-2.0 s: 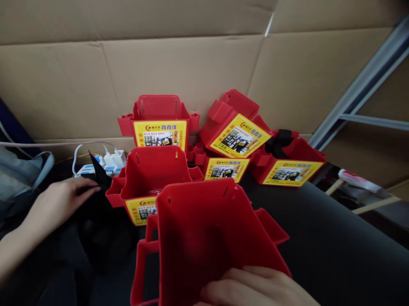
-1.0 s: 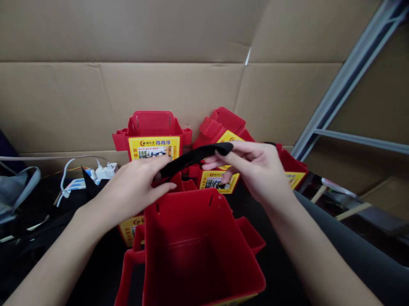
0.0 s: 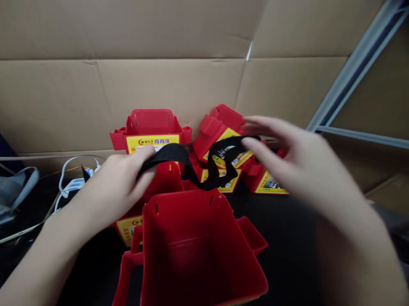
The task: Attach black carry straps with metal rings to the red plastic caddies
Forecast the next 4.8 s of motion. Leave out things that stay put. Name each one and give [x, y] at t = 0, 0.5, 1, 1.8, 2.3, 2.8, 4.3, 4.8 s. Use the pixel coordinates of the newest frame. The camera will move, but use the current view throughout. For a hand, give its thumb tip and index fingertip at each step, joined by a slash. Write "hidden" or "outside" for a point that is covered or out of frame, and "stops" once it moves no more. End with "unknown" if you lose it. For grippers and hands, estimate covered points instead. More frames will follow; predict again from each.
red plastic caddy with yellow label: [197, 251] [197, 251] [197, 251] [200, 258] [187, 261] [188, 264] [197, 287] [198, 257]
black strap with metal rings: [201, 178] [205, 165] [272, 108] [260, 179] [245, 207] [242, 211] [244, 220] [212, 229]
left hand: [152, 166]/[156, 165] [153, 169]/[161, 166] [181, 164]/[180, 163] [203, 195]/[211, 190] [182, 202]/[195, 204] [181, 202]/[194, 203] [211, 223]/[201, 235] unknown
right hand: [244, 146]/[244, 122] [227, 166]/[214, 156] [313, 110]/[305, 111] [235, 169]/[228, 168] [213, 200]/[202, 198] [208, 203]/[204, 201] [218, 205]/[206, 203] [219, 194]/[219, 190]

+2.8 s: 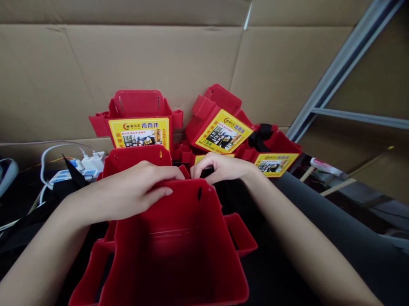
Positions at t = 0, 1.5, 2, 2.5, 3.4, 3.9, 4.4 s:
red plastic caddy with yellow label: [176, 248] [184, 269] [187, 240] [189, 247] [191, 230] stops
black strap with metal rings: [233, 194] [235, 202] [200, 213] [142, 231] [201, 228] [175, 238] [204, 236]
left hand: [170, 188]/[184, 187] [202, 206]/[192, 219] unknown
right hand: [199, 188]/[196, 186] [209, 188]/[196, 187] [210, 178]/[210, 173] [197, 234]/[178, 235] [203, 199]/[192, 197] [192, 199]/[191, 204] [206, 203]/[196, 201]

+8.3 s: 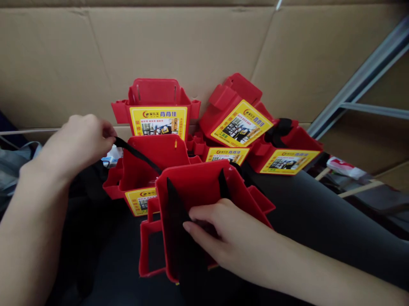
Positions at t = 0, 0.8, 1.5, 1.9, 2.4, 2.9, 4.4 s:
red plastic caddy with yellow label: [206, 223] [209, 222] [214, 221] [215, 223] [212, 231] [212, 231] [212, 236]
black strap with metal rings: [182, 228] [192, 219] [195, 183] [194, 183] [196, 183] [198, 184] [192, 186]
left hand: [117, 135]/[116, 138] [133, 135]/[133, 138] [138, 142]/[137, 141] [133, 141]/[132, 135] [156, 150]/[157, 146] [145, 149]/[134, 152] [124, 128]/[121, 136]
right hand: [186, 223]/[205, 240] [195, 169]/[196, 170] [217, 169]/[209, 173] [227, 164]/[209, 164] [241, 182]/[218, 177] unknown

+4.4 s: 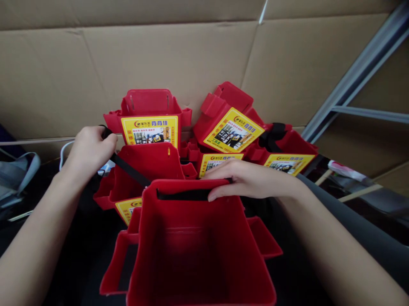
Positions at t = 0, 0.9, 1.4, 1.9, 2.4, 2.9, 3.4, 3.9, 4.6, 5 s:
red plastic caddy with yellow label: [198, 248] [196, 235] stops
black strap with metal rings: [182, 195] [175, 165] [200, 149] [158, 158] [149, 155] [187, 137] [189, 158] [192, 161] [192, 153] [191, 158]
left hand: [116, 138]/[113, 146] [174, 166]/[179, 169] [177, 139]/[172, 150] [179, 113]/[181, 109] [164, 131]/[164, 103] [171, 135]/[171, 134] [177, 144]/[178, 144] [178, 138]/[176, 153] [181, 142]/[171, 162] [181, 148]/[183, 152]
right hand: [211, 200]/[207, 201] [187, 144]/[182, 143] [223, 101]/[200, 121] [216, 177]/[203, 172] unknown

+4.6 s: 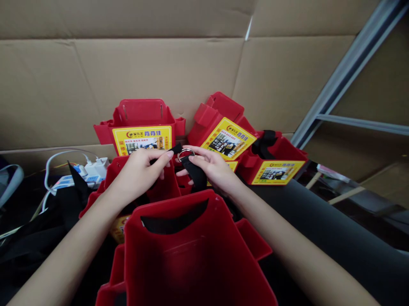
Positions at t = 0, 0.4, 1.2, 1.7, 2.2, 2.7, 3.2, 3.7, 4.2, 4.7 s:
black strap with metal rings: [185, 163] [185, 168] [184, 170] [178, 170] [177, 169] [179, 167] [177, 158] [175, 155] [167, 146] [176, 149]
left hand: [174, 153]/[164, 173] [174, 159]/[176, 161] [178, 162]/[185, 161] [173, 157]/[180, 151] [175, 160]/[180, 155] [174, 161]/[180, 152] [167, 155]/[168, 157] [159, 157]/[162, 157] [152, 150]/[154, 150] [157, 155]/[162, 156]
right hand: [188, 157]/[181, 146] [184, 160]/[180, 148] [183, 162]/[185, 157] [188, 156]/[180, 153] [189, 160]/[183, 156] [195, 150]/[198, 150] [209, 136]/[216, 137] [232, 125]/[240, 126] [194, 158]/[196, 151] [227, 124]/[208, 131]

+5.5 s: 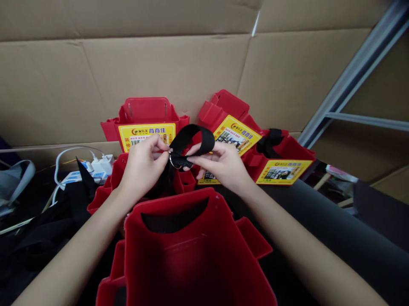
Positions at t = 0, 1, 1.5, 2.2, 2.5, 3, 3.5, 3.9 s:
black strap with metal rings: [180, 153] [184, 155] [187, 157] [177, 146] [176, 145] [188, 164] [188, 166] [189, 168]
left hand: [167, 153]/[167, 153] [175, 158]/[170, 156] [174, 158]/[168, 158] [161, 150]/[160, 152] [156, 150]/[157, 154] [168, 157]/[172, 163] [174, 159]/[175, 168] [175, 164]/[178, 169]
right hand: [188, 158]/[188, 154] [184, 160]/[186, 162] [192, 175]/[191, 172] [207, 156]/[197, 145] [246, 131]/[246, 128] [226, 135]/[221, 130] [202, 145]/[196, 139] [195, 158]/[193, 158]

